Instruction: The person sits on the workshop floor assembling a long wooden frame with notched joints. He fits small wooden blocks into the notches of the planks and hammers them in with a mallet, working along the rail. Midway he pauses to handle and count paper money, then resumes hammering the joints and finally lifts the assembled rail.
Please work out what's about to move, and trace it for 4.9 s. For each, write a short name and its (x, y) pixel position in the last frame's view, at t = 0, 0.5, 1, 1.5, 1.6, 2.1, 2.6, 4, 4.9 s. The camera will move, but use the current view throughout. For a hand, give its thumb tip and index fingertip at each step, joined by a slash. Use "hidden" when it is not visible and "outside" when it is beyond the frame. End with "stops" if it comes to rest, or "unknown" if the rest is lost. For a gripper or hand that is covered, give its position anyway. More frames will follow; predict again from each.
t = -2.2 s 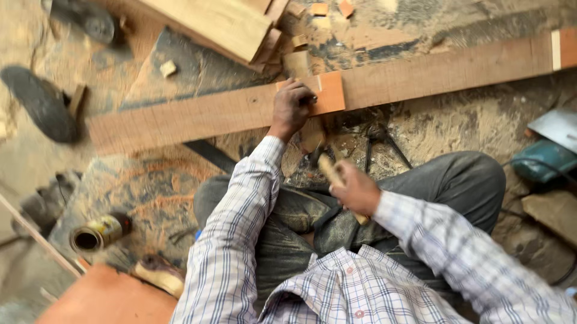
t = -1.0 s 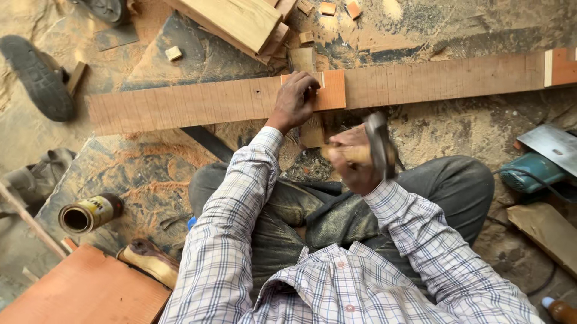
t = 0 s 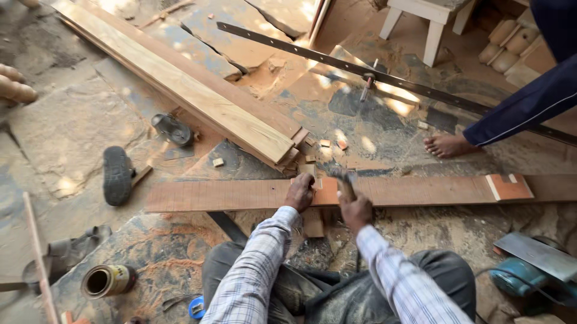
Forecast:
wooden-handled hammer: (345, 184) (340, 177) (338, 177) (345, 181) (354, 185) (336, 210) (342, 208) (350, 193) (355, 199)
left hand: (311, 184)/(313, 179) (310, 182)/(313, 174) (299, 170)/(294, 175) (298, 174)/(294, 175) (297, 177)/(293, 179) (300, 179)/(295, 184) (300, 182)/(296, 185) stops
right hand: (340, 194)/(345, 199) (326, 187)/(343, 193) (325, 187)/(342, 192) (333, 189)/(343, 192) (343, 202)/(347, 204) (332, 223)/(333, 233) (335, 223)/(333, 231) (332, 209)/(340, 210) (340, 218)/(342, 234)

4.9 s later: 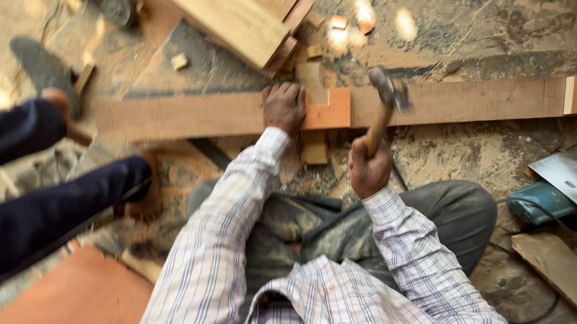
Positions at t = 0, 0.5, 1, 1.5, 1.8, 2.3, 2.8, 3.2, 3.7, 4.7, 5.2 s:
wooden-handled hammer: (381, 117) (429, 266) (445, 270) (380, 234) (361, 181) (421, 220) (418, 255) (380, 227) (318, 184) (300, 242) (306, 244)
left hand: (303, 88)/(300, 92) (303, 86)/(299, 89) (303, 88)/(300, 91) (304, 87)/(299, 94) (305, 86)/(300, 93) (304, 88)/(301, 91) (303, 89)/(301, 93) (306, 89)/(303, 95) (305, 90)/(301, 96) outside unknown
right hand: (356, 144)/(356, 161) (389, 201)/(375, 188) (385, 178)/(369, 178) (363, 184)/(353, 170) (372, 168)/(362, 176) (393, 192)/(378, 183) (395, 200)/(377, 189) (366, 187)/(361, 185) (351, 163)/(350, 179) (310, 181)/(321, 170) (303, 180)/(313, 162)

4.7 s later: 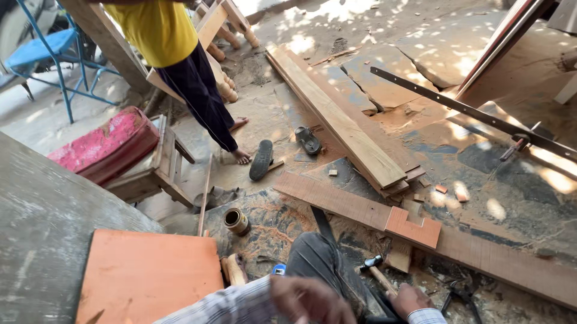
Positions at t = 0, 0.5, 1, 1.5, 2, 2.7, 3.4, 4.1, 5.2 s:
wooden-handled hammer: (381, 278) (381, 276) (380, 277) (380, 279) (369, 282) stops
folded wad of banknotes: hidden hidden hidden hidden (314, 280) (345, 318) outside (338, 302) (326, 304)
right hand: (389, 295)/(402, 295) (382, 289)/(396, 283) (380, 292)/(393, 293) (383, 296)/(396, 293) (383, 289)/(394, 284) outside (348, 319)/(344, 310) (353, 295)/(354, 284) (357, 284)/(355, 286)

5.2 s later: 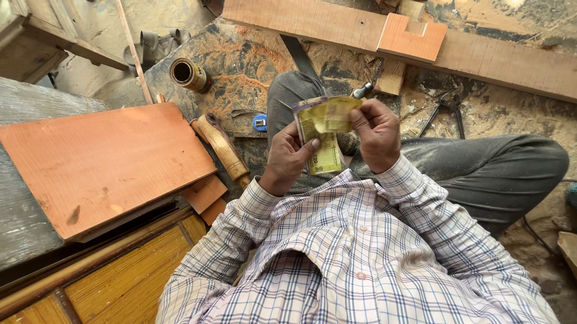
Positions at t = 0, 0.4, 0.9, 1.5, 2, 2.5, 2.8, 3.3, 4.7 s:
folded wad of banknotes: (319, 140) (312, 131) (316, 138) (320, 146) (323, 168) (330, 162) (319, 163) (318, 147) hidden
yellow-green banknote: (335, 114) (350, 93) (260, 253) (279, 120) hidden outside outside hidden hidden
left hand: (320, 141)/(322, 128) (308, 134)/(313, 118) (313, 134)/(324, 133) (312, 134)/(327, 140) (312, 154)/(327, 161) (323, 161)/(330, 152) (314, 161)/(323, 147) (308, 146)/(315, 129) (239, 107)/(239, 103)
right hand: (353, 112)/(349, 115) (359, 96)/(365, 81) (282, 234)/(241, 231) (305, 118)/(294, 107) unknown

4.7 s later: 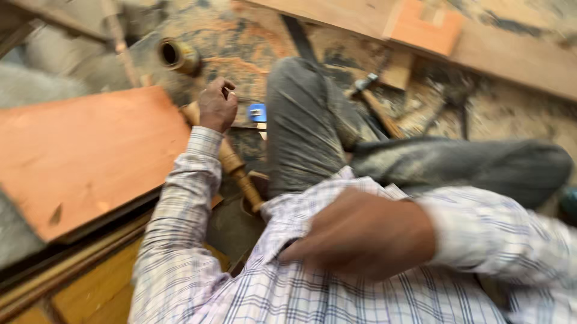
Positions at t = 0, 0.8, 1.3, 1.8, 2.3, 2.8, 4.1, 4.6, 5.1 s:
wooden-handled hammer: (375, 106) (372, 102) (371, 104) (369, 100) (371, 98) (509, 41) (459, 42) (446, 47) (464, 38)
open tin can with yellow label: (179, 56) (183, 53) (186, 45) (199, 52) (206, 49) stops
left hand: (232, 94)/(232, 89) (178, 51)/(171, 46) (181, 54)/(184, 51) (202, 45)/(205, 42) (189, 39)/(189, 37) (367, 25)/(371, 16) (432, 28)/(436, 30) outside outside/(357, 1)
right hand: (333, 246)/(317, 237) (382, 129)/(390, 123) (384, 132)/(389, 119) (377, 119)/(382, 118) (376, 116)/(382, 115) (472, 67)/(480, 78) (468, 47)/(453, 74) (453, 51)/(441, 76) (463, 41)/(451, 68)

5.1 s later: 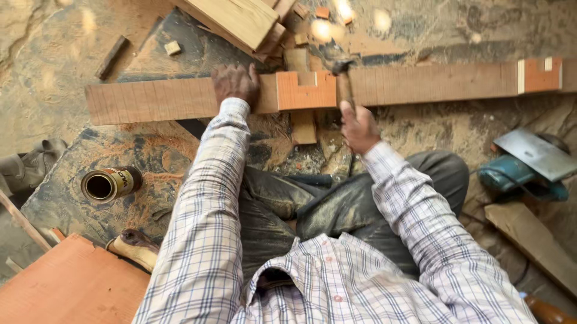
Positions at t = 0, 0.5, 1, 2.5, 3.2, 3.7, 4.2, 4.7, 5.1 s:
wooden-handled hammer: (344, 88) (311, 159) (310, 157) (321, 167) (412, 57) (395, 47) (398, 40) (395, 41) (389, 45)
long wooden rail with notched orange blocks: (347, 87) (345, 88) (329, 98) (346, 98) stops
black metal pincers: (362, 146) (362, 146) (367, 134) (354, 135) stops
left hand: (252, 65)/(242, 79) (254, 66)/(243, 85) (232, 79)/(224, 91) (362, 40)/(363, 40) (355, 38)/(357, 30) (357, 37)/(362, 23) (362, 34)/(362, 25) (365, 31)/(363, 28) (366, 30)/(360, 32)
right hand: (343, 101)/(345, 122) (328, 156)/(339, 156) (350, 160)/(359, 150) (344, 168)/(342, 160) (413, 69)/(416, 67) (401, 60)/(408, 33) (401, 50)/(405, 27) (401, 55)/(406, 32) (396, 57)/(399, 33)

